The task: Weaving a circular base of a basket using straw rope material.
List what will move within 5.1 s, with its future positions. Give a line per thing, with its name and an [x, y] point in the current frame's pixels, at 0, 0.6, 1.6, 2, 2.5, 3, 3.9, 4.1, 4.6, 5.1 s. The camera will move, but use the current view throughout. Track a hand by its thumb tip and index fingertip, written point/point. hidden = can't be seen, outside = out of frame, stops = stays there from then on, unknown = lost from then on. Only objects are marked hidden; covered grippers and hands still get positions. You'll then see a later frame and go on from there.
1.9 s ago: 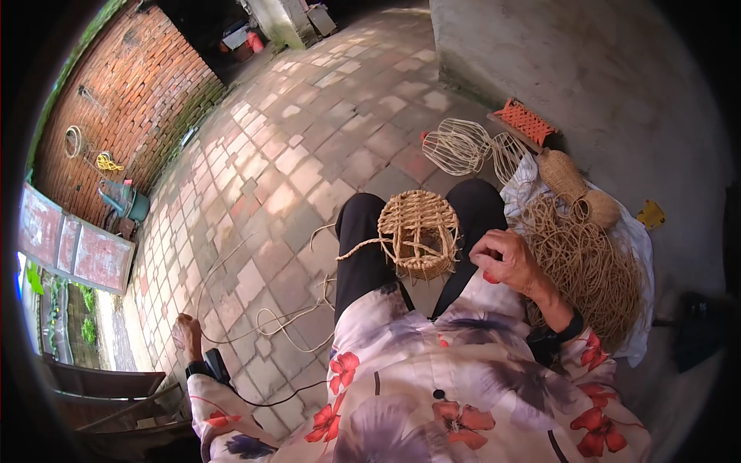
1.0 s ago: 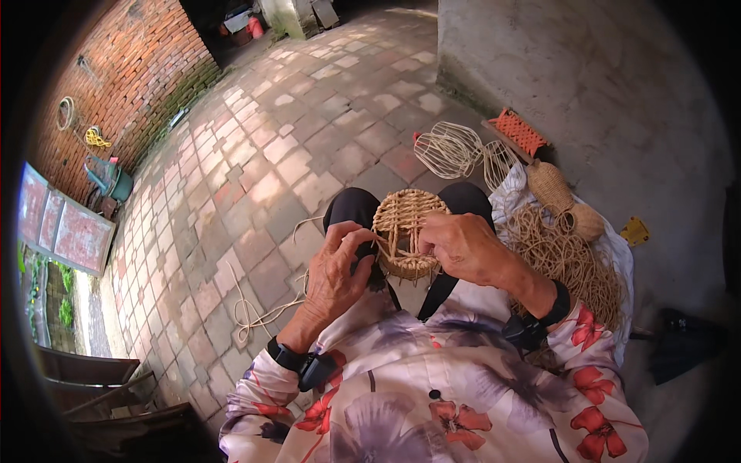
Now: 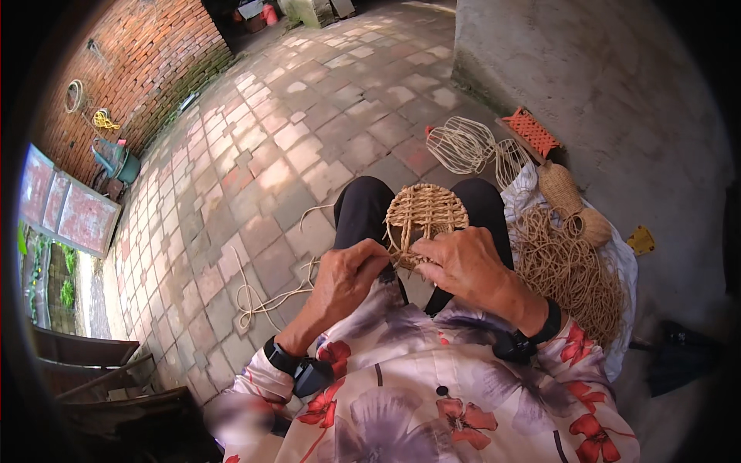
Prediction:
small round woven basket: [426, 226] [421, 226] [433, 211] [411, 221] [421, 223] [425, 225] [419, 221] [417, 223] [418, 216] [420, 222]
long straw rope strand: [391, 255] [393, 238] [395, 239] [400, 249] [368, 187] [449, 156] [360, 217] [375, 217] [381, 206] [471, 241]
left hand: [383, 260]/[381, 260] [395, 240]/[383, 241] [396, 248]/[385, 239] [385, 256]/[385, 246] [355, 122]/[357, 107] [395, 260]/[404, 239] [415, 237]/[410, 222] [410, 236]/[416, 226] [410, 238]/[410, 234] [408, 262]/[404, 250]
right hand: [425, 265]/[424, 253] [424, 217]/[420, 210] [398, 246]/[390, 225] [427, 233]/[425, 221] [396, 229]/[393, 227] [475, 236]/[459, 248] [420, 231]/[418, 226] [427, 228]/[423, 210] [433, 249]/[400, 199] [510, 251]/[489, 226]

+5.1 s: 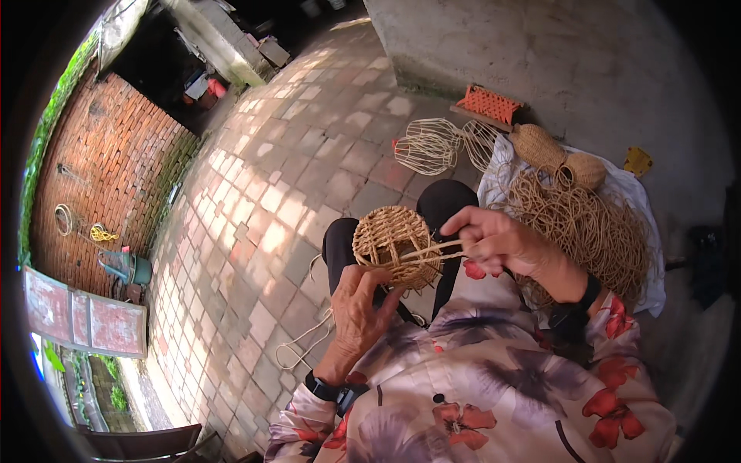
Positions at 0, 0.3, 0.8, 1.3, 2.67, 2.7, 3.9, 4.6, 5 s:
long straw rope strand: [438, 250] [463, 243] [463, 238] [435, 244] [465, 257] [467, 256] [426, 254] [432, 252] [409, 240]
left hand: [393, 286]/[384, 278] [403, 287]/[402, 269] [380, 290]/[376, 276] [367, 294]/[363, 289] [415, 273]/[416, 261] [414, 273]/[415, 262] [398, 259]/[423, 222] [396, 260]/[405, 215] [390, 252]/[388, 226]
right hand: [478, 246]/[453, 227] [530, 219]/[520, 207] [510, 225]/[511, 230] [442, 249]/[449, 242] [530, 226]/[531, 214] [506, 235]/[506, 223] [428, 262]/[436, 256] [443, 263]/[453, 257] [429, 259]/[433, 248]

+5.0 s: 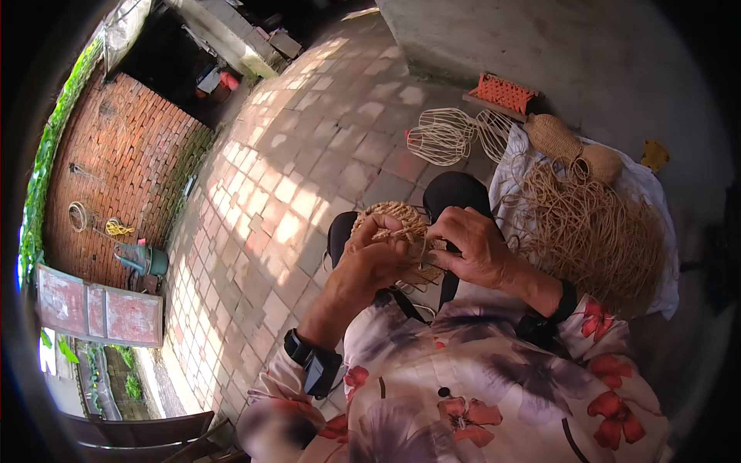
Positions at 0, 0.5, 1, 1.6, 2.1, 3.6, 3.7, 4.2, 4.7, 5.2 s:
long straw rope strand: [411, 235] [389, 255] [386, 259] [383, 266] [376, 269] [392, 246] [394, 244] [394, 238] [368, 264] [321, 284]
left hand: [391, 247]/[390, 220] [349, 234]/[355, 226] [343, 245]/[343, 237] [337, 260]/[335, 261] [336, 263]/[335, 260] [376, 263]/[381, 224] [377, 263]/[386, 219] [372, 260]/[369, 216] [365, 266]/[354, 250] [243, 319]/[239, 316]
right hand: [433, 255]/[436, 244] [432, 258]/[430, 245] [437, 257]/[427, 246] [441, 263]/[428, 255] [452, 259]/[428, 257] [403, 248]/[399, 243] [400, 248]/[398, 242] [408, 235]/[406, 226] [443, 228]/[439, 212] [434, 236]/[433, 212]

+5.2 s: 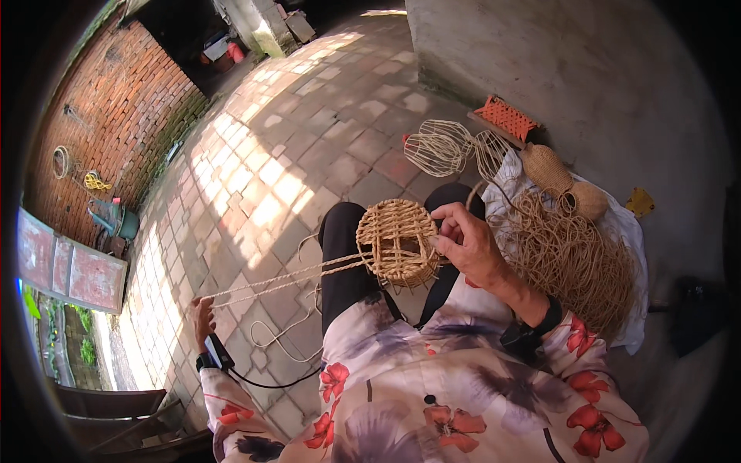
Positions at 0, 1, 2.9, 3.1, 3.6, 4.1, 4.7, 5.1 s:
long straw rope strand: [301, 274] [309, 279] [418, 253] [417, 258] [421, 261] [365, 267] [373, 268] [376, 261]
left hand: [209, 301]/[204, 297] [198, 305]/[187, 304] [403, 259]/[390, 271] [405, 251]/[398, 251] [403, 271]/[402, 257] [347, 271]/[345, 263] [370, 273]/[368, 277] [375, 271]/[368, 267]
right hand: [431, 241]/[434, 217] [455, 254]/[453, 246] [441, 265]/[428, 259] [436, 276]/[418, 270] [447, 272]/[431, 267] [418, 265]/[397, 260] [420, 261]/[403, 259] [407, 253]/[396, 251]

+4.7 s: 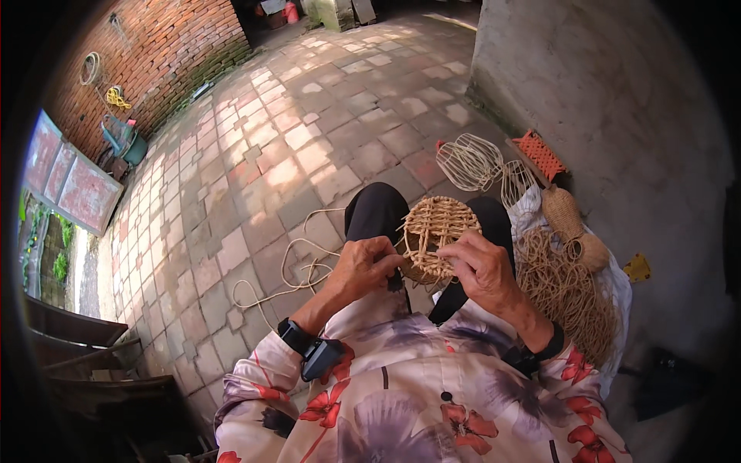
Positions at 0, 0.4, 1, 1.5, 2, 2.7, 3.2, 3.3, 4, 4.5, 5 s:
small round woven basket: [439, 237] [440, 238] [438, 238] [441, 239] [439, 237] [432, 238] [434, 236] [434, 236] [427, 234] stops
long straw rope strand: [405, 256] [408, 250] [410, 248] [400, 240] [460, 221] [282, 238] [619, 184] [633, 237] [435, 210] [503, 220] [486, 201]
left hand: [399, 260]/[394, 263] [405, 259]/[399, 253] [407, 254]/[413, 246] [404, 248]/[402, 240] [436, 251]/[440, 229] [126, 198]/[135, 194] [232, 190]/[234, 189] [273, 190]/[277, 188] [410, 243]/[399, 238] [414, 264]/[424, 243] [423, 241]/[418, 221]
right hand: [455, 261]/[441, 254] [445, 250]/[436, 245] [442, 232]/[436, 226] [417, 247]/[414, 242] [491, 212]/[471, 184] [395, 241]/[396, 235] [707, 230]/[706, 227] [672, 255]/[676, 254] [451, 249]/[428, 241] [480, 224]/[470, 233] [429, 230]/[431, 226]

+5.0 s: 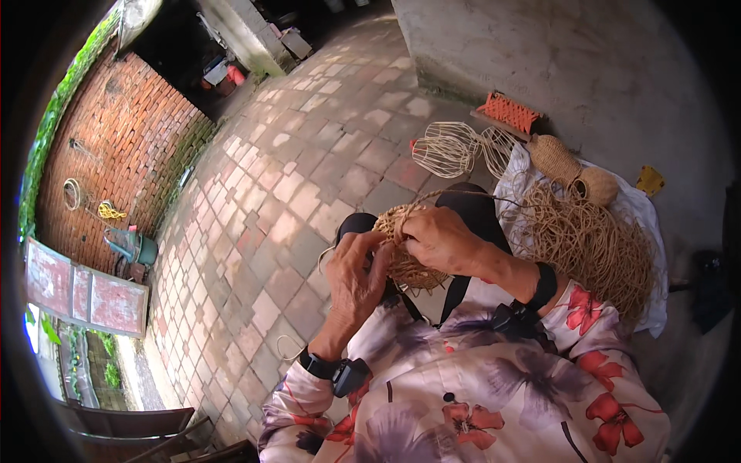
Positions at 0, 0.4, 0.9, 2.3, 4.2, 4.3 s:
long straw rope strand: [446, 192] [454, 205] [460, 220] [446, 188] [401, 161] [479, 248]
left hand: [397, 254]/[387, 238] [395, 249]/[391, 243] [403, 250]/[402, 239] [401, 244]/[400, 240] [367, 187]/[368, 190] [331, 186]/[333, 186]
right hand: [404, 241]/[404, 236] [415, 246]/[413, 239] [414, 257]/[399, 217] [435, 242]/[436, 236] [493, 258]/[498, 257] [508, 252]/[513, 253]

